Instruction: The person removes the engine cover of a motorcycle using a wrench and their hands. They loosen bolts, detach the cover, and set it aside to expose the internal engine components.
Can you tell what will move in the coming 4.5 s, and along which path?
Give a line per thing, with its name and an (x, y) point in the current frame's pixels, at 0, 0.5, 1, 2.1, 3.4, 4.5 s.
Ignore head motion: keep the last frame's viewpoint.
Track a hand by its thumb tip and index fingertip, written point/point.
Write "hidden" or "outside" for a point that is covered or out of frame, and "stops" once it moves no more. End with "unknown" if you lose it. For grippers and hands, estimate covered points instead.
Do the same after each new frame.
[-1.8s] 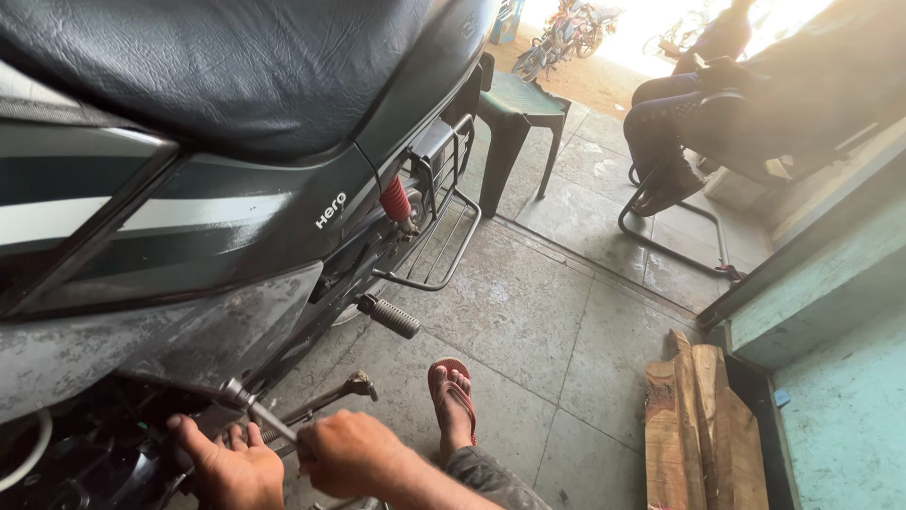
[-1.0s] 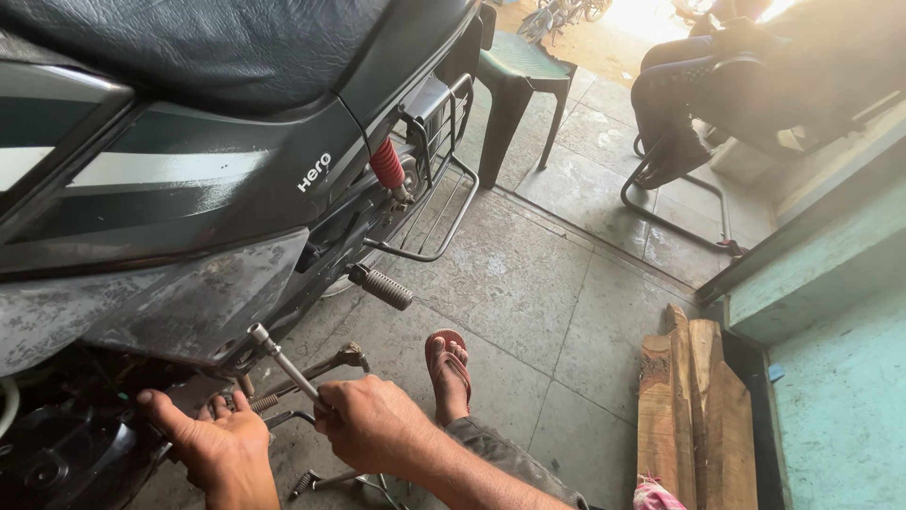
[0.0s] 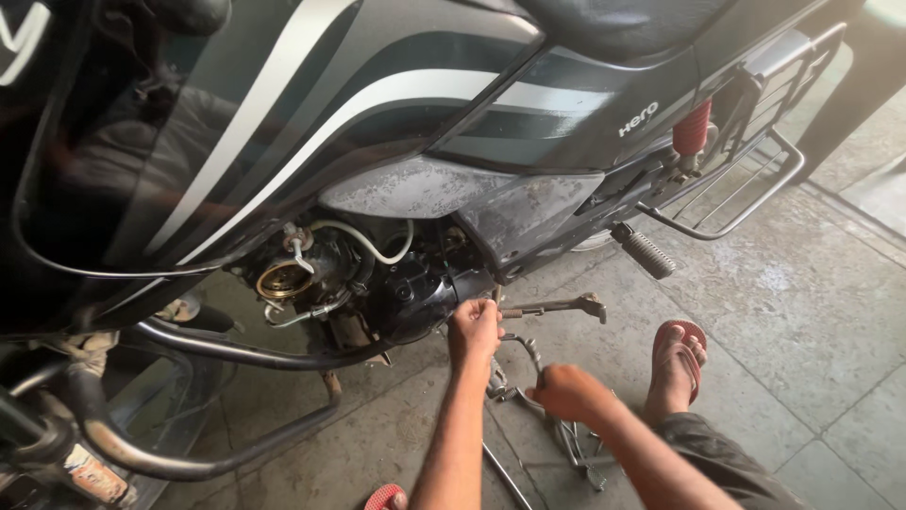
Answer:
T-handle socket wrench: (532, 394) (535, 494) (518, 482) stops
black engine cover: (422, 295) (431, 291) (430, 285) (450, 285) (448, 288) (444, 291)
left hand: (493, 302)/(495, 307) (458, 302)/(452, 286) (460, 276)/(460, 263) (466, 269)/(460, 263) (469, 266)/(455, 271) (473, 277)/(450, 271)
right hand: (528, 393)/(545, 399) (549, 492)/(551, 483) (544, 381)/(550, 372) (511, 290)/(494, 287) (497, 293)/(501, 285) (493, 290)/(487, 290)

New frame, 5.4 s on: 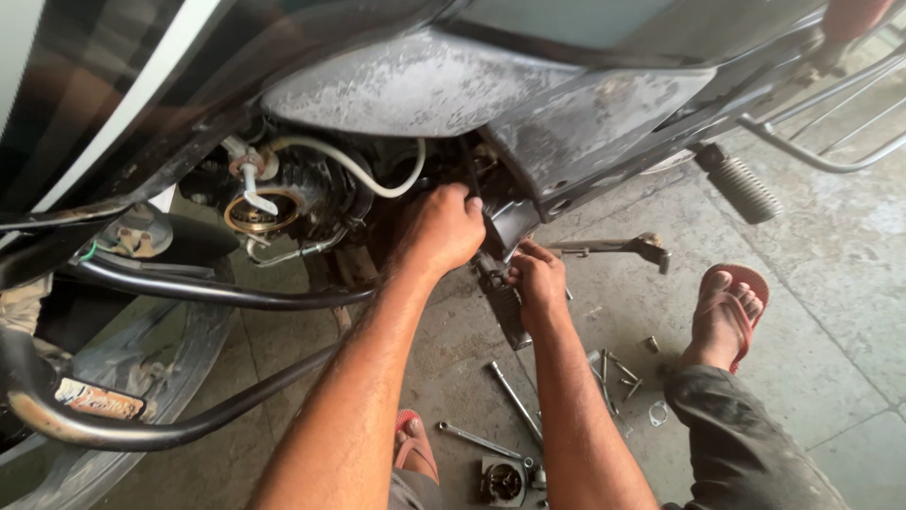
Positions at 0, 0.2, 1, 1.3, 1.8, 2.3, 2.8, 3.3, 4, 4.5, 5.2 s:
left hand: (477, 200)/(466, 201) (475, 204)/(468, 210) (476, 214)/(473, 204) (473, 192)/(468, 201) (457, 200)/(462, 208) (492, 198)/(474, 192) (484, 191)/(474, 197) (494, 189)/(491, 193) (489, 212)/(489, 214) (472, 209)/(488, 210) (453, 221)/(456, 199)
right hand: (517, 259)/(517, 239) (515, 259)/(517, 236) (514, 253)/(518, 232) (505, 249)/(499, 242) (507, 248)/(501, 240) (512, 248)/(508, 248) (509, 206)/(516, 210) (509, 198)/(494, 197) (512, 200)/(486, 209) (506, 190)/(502, 200) (501, 199)/(487, 217)

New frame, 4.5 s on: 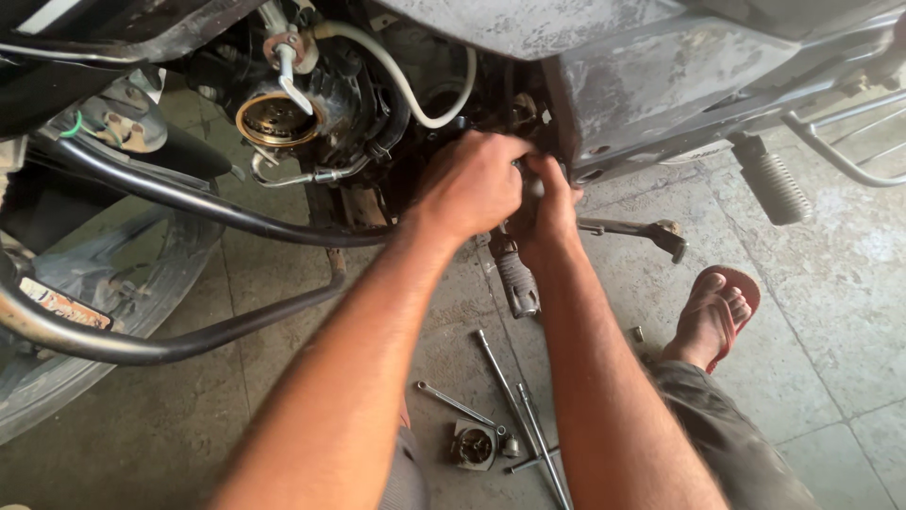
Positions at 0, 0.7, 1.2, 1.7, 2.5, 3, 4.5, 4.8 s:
black engine cover: (488, 177) (473, 183) (474, 168) (479, 166) (468, 181) (461, 177) (467, 174) (469, 174)
left hand: (505, 163)/(520, 168) (481, 175)/(487, 152) (486, 167)/(491, 137) (505, 176)/(496, 151) (449, 177)/(456, 177) (448, 204)/(454, 172) stops
right hand: (537, 151)/(524, 166) (530, 160)/(511, 179) (541, 142)/(509, 159) (541, 139)/(528, 149) (541, 150)/(537, 162) (536, 148)/(524, 164) (542, 146)/(515, 153) (540, 147)/(513, 145)

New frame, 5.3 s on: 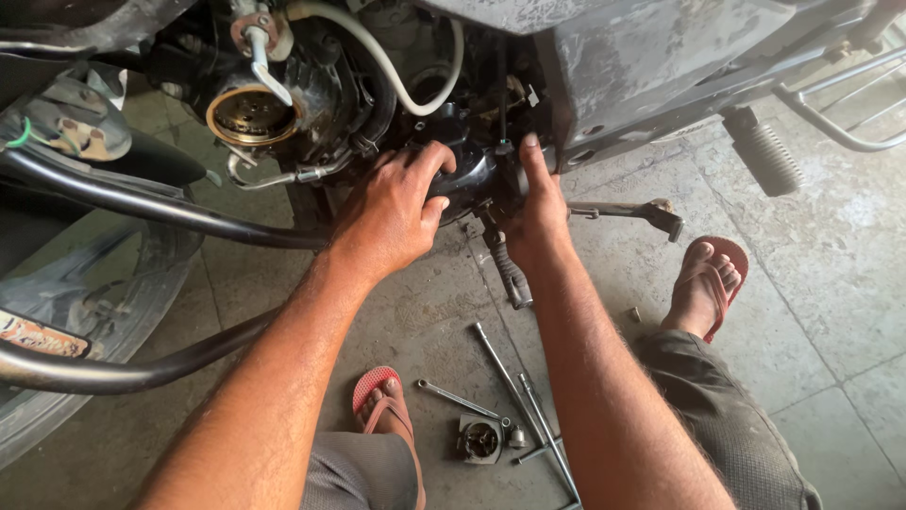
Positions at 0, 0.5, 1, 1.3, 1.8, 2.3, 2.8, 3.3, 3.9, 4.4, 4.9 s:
left hand: (443, 205)/(446, 166) (445, 207)/(449, 167) (441, 199)/(450, 151) (457, 191)/(464, 145) (502, 205)/(495, 207) (526, 338)/(503, 296) (575, 360)/(557, 306) (594, 391)/(555, 371) (524, 400)/(501, 363) (479, 238)/(451, 240) (414, 174)/(406, 206)
right hand: (533, 140)/(526, 151) (621, 142)/(593, 144) (640, 143)/(570, 155) (641, 151)/(575, 161) (556, 266)/(547, 284) (581, 282)/(566, 291) (535, 367)/(529, 363) (560, 284)/(562, 292) (610, 280)/(610, 280) (601, 285)/(602, 275) (547, 274)/(549, 258)

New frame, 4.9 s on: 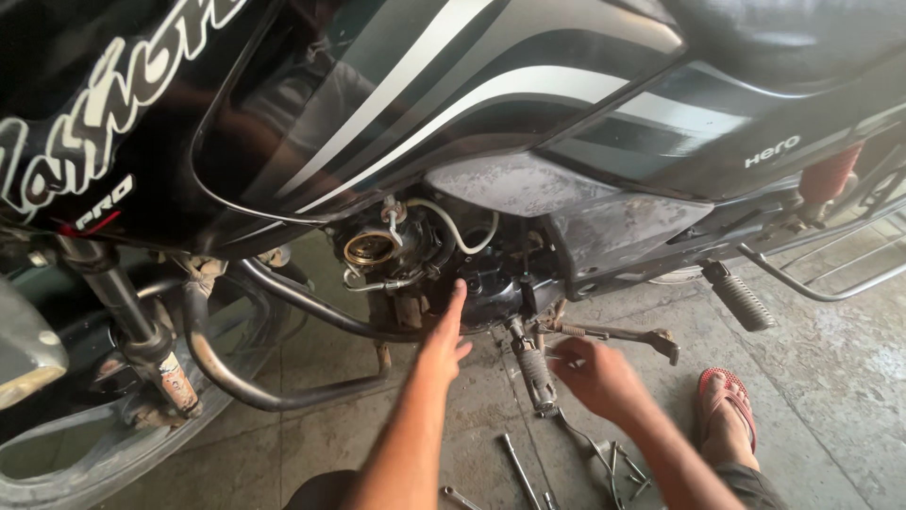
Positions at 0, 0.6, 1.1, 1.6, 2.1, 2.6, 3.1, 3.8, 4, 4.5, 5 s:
black engine cover: (484, 292) (464, 293) (466, 294) (464, 294) (463, 294) (465, 289) (468, 288) (467, 289) (466, 289) (465, 290) (476, 290)
left hand: (460, 286)/(450, 307) (415, 288)/(444, 288) (416, 288)/(447, 295) (416, 289)/(441, 294) (420, 289)/(447, 292) (419, 289)/(445, 295) (416, 287)/(447, 295) (415, 290)/(438, 294) (415, 292)/(435, 296) (415, 294)/(438, 295) (455, 276)/(421, 286)
right hand: (551, 362)/(554, 351) (504, 285)/(480, 295) (491, 278)/(476, 290) (491, 279)/(478, 292) (480, 289)/(503, 307) (463, 310)/(496, 286) (478, 311)/(509, 288) (499, 320)/(508, 287) (500, 319)/(508, 287) (501, 320)/(507, 287) (497, 298)/(494, 303)

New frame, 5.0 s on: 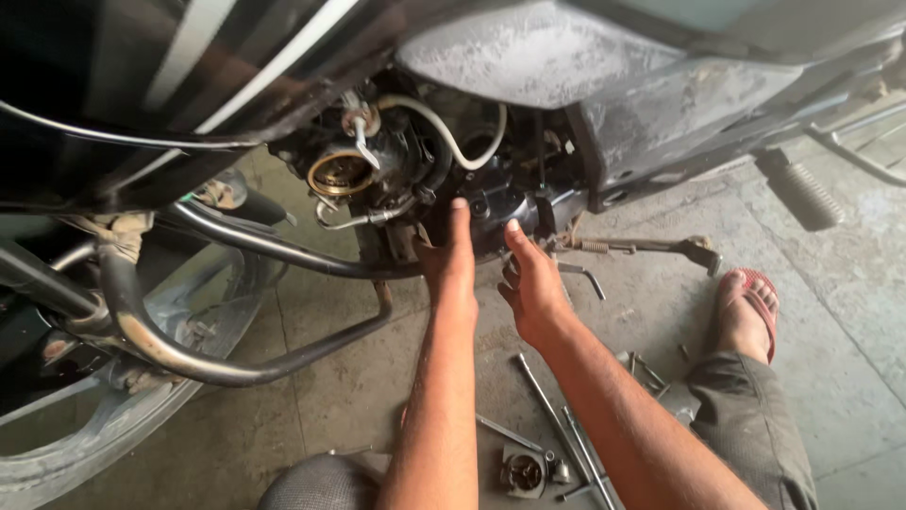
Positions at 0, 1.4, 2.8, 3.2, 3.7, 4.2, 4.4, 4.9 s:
black engine cover: (488, 217) (496, 199) (484, 200) (479, 196) (485, 205) stops
left hand: (460, 203)/(421, 217) (500, 188)/(474, 192) (489, 193)/(429, 230) (489, 188)/(445, 218) (493, 195)/(442, 213) (495, 191)/(471, 202) (490, 191)/(455, 209) (493, 198)/(454, 222)
right hand: (515, 225)/(512, 230) (512, 195)/(515, 216) (504, 194)/(504, 220) (501, 196)/(511, 229) (505, 201)/(514, 230) (507, 200)/(507, 223) (504, 201)/(499, 215) (516, 189)/(488, 200)

